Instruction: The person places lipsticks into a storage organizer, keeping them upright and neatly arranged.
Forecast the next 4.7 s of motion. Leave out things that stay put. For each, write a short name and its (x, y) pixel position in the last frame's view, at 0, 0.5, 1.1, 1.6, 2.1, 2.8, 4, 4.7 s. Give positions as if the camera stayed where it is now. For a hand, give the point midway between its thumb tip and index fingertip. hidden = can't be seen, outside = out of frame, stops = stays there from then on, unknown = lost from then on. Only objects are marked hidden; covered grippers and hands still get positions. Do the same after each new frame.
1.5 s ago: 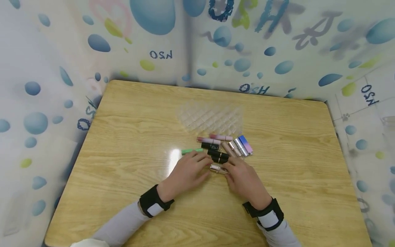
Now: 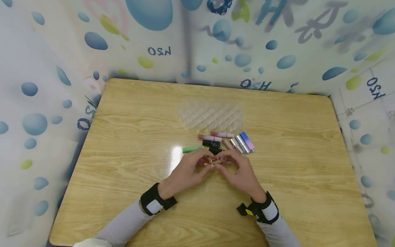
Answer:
silver and clear lipstick: (215, 161) (216, 161) (211, 158) (198, 141) (188, 124) (181, 107) stops
left hand: (211, 163) (212, 163) (210, 158) (197, 140) (184, 122) (177, 106) stops
right hand: (214, 162) (212, 163) (212, 160) (229, 132) (228, 124) stops

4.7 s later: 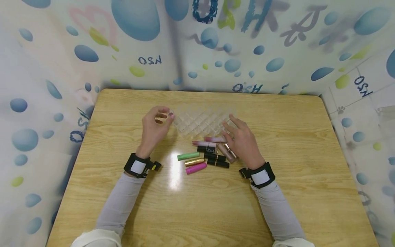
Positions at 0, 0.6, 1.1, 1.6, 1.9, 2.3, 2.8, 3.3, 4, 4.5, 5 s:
left hand: (168, 113) (168, 116) (168, 116) (172, 123) (180, 140) (182, 154) (181, 157) (184, 153) (188, 155) (193, 156) (198, 157)
right hand: (220, 128) (220, 128) (220, 128) (220, 128) (220, 128) (219, 128) (209, 139) (198, 151) (200, 152) (199, 154) (198, 156)

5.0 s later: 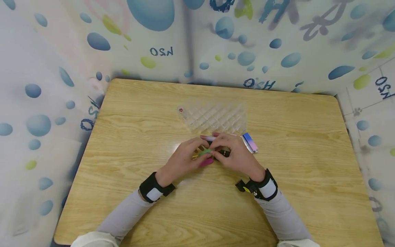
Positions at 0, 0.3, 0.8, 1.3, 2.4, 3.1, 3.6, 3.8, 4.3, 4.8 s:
mint green lipstick: (205, 152) (206, 153) (205, 146) (200, 141) (188, 107) (188, 100) (190, 104) stops
left hand: (207, 153) (208, 152) (205, 146) (198, 139) (184, 102) (184, 94) (185, 101) stops
right hand: (207, 152) (207, 152) (220, 134) (232, 128) stops

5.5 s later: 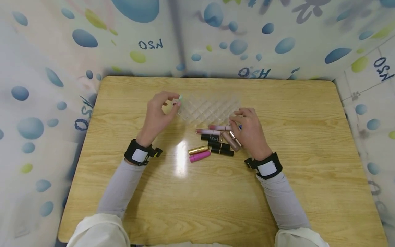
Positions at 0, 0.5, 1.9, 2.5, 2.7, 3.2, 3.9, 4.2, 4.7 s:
gold lipstick: (198, 150) (198, 150) (199, 150) (200, 143) (201, 142) (203, 142) (205, 138) stops
left hand: (176, 100) (186, 123) (196, 151) (195, 144) (196, 143) (201, 143) (204, 141) stops
right hand: (227, 120) (226, 120) (206, 137) (203, 144) stops

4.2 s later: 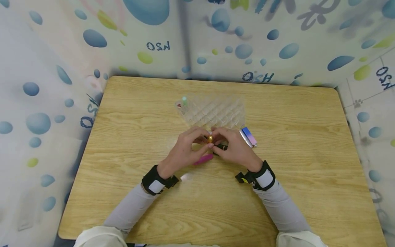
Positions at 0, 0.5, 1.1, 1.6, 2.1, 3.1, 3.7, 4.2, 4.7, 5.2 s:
gold lipstick: (210, 140) (209, 140) (197, 130) (190, 125) (180, 112) (183, 106) (184, 108) stops
left hand: (209, 142) (208, 141) (194, 128) (186, 121) (176, 108) (178, 101) (181, 104) (181, 108) stops
right hand: (206, 144) (206, 145) (229, 123) stops

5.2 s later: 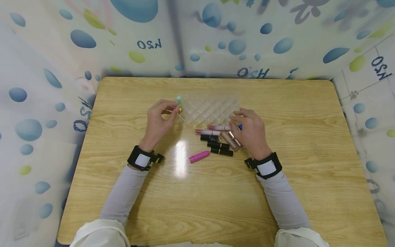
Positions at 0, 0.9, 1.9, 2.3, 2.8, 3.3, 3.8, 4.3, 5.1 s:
hot pink lipstick: (199, 156) (199, 156) (200, 156) (200, 156) (200, 148) (203, 144) (204, 143) (205, 141) (204, 139)
left hand: (175, 107) (184, 130) (198, 157) (197, 158) (197, 150) (199, 147) (201, 145) (204, 141) (202, 140)
right hand: (227, 119) (227, 119) (212, 135) (208, 142) (203, 149) (202, 146) (202, 143) (202, 142) (215, 127)

